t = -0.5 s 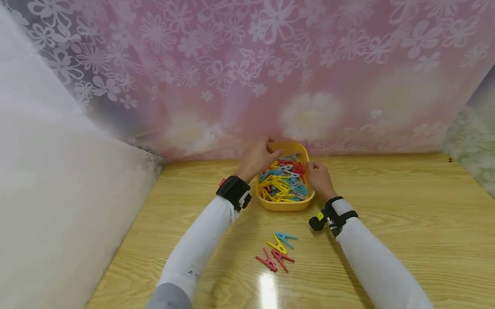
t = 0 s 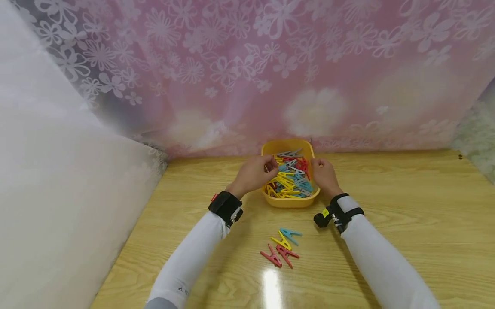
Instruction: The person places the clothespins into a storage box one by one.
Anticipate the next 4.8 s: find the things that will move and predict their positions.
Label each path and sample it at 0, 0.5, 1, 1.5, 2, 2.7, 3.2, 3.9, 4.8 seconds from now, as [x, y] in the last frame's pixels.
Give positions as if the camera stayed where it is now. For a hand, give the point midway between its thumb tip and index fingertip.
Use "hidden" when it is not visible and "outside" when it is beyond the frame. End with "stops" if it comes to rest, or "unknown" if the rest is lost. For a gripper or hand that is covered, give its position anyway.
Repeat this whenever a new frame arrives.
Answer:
blue clothespin: [289, 234] [289, 234] [295, 235] [298, 233] [300, 195] hidden hidden hidden hidden
yellow clothespin: [282, 241] [282, 241] [282, 241] [282, 241] [282, 241] [282, 241] [282, 241] [285, 240] [281, 165]
left hand: [282, 171] [297, 226] [303, 239] [304, 239] [307, 197] [291, 149] [281, 192] [281, 238] [277, 169]

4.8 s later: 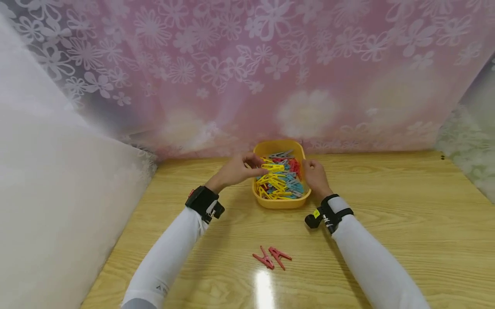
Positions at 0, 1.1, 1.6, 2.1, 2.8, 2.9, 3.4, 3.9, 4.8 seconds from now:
red clothespin: [265, 259] [265, 259] [265, 259] [264, 258] [259, 196] [262, 179] hidden hidden hidden
left hand: [270, 170] [267, 200] [261, 247] [263, 253] [257, 197] [258, 182] [276, 148] [279, 173] [291, 259]

